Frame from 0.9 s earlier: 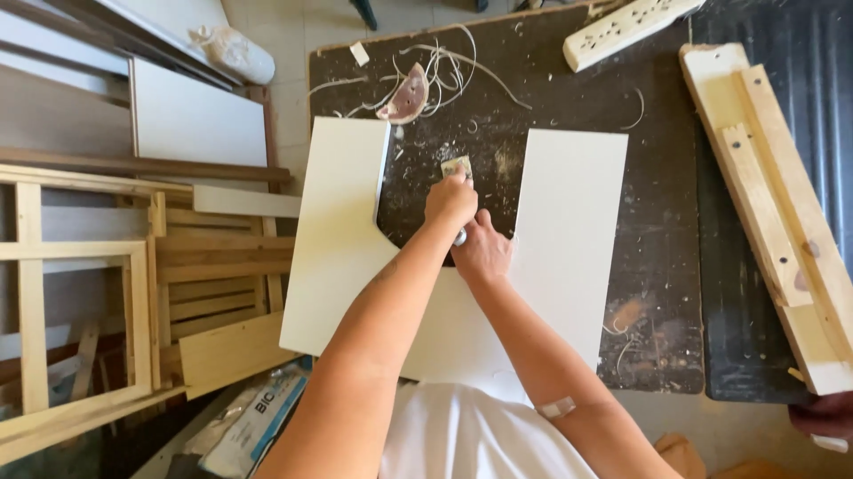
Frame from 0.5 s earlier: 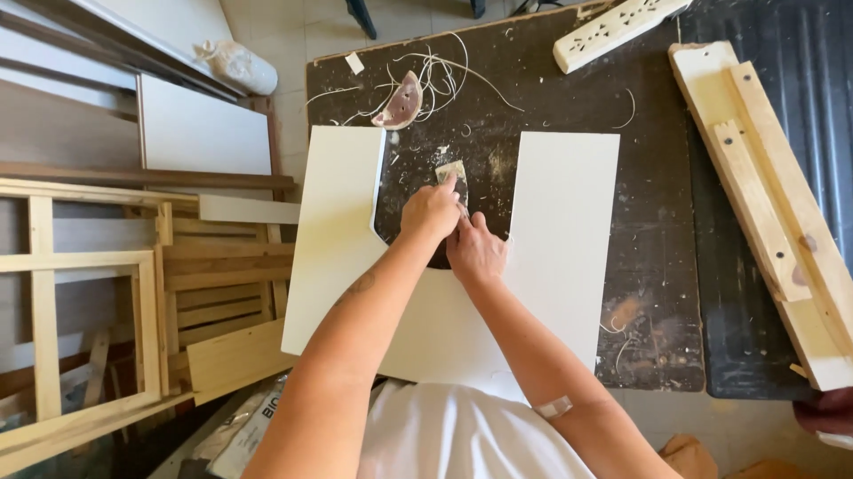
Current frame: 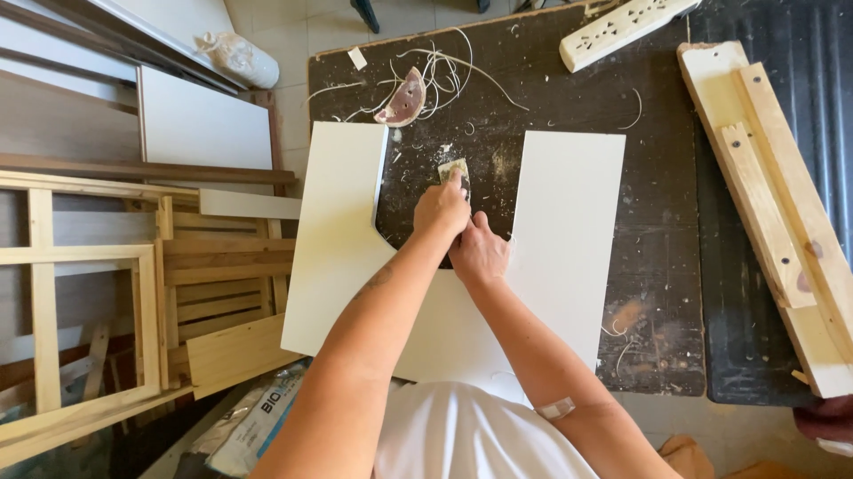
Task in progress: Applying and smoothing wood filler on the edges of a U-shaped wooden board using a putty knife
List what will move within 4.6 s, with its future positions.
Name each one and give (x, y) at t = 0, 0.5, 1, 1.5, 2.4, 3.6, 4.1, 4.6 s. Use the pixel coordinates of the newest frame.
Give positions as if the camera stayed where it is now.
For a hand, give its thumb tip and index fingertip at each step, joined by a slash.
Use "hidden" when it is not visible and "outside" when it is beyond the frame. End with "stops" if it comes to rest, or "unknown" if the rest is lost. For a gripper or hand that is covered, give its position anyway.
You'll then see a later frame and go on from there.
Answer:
right hand: (459, 235)/(463, 231) (456, 232)/(458, 214) (455, 238)/(457, 210) (454, 237)/(457, 207) (459, 239)/(461, 219) (460, 236)/(462, 219) (458, 237)/(461, 218) (458, 232)/(461, 211)

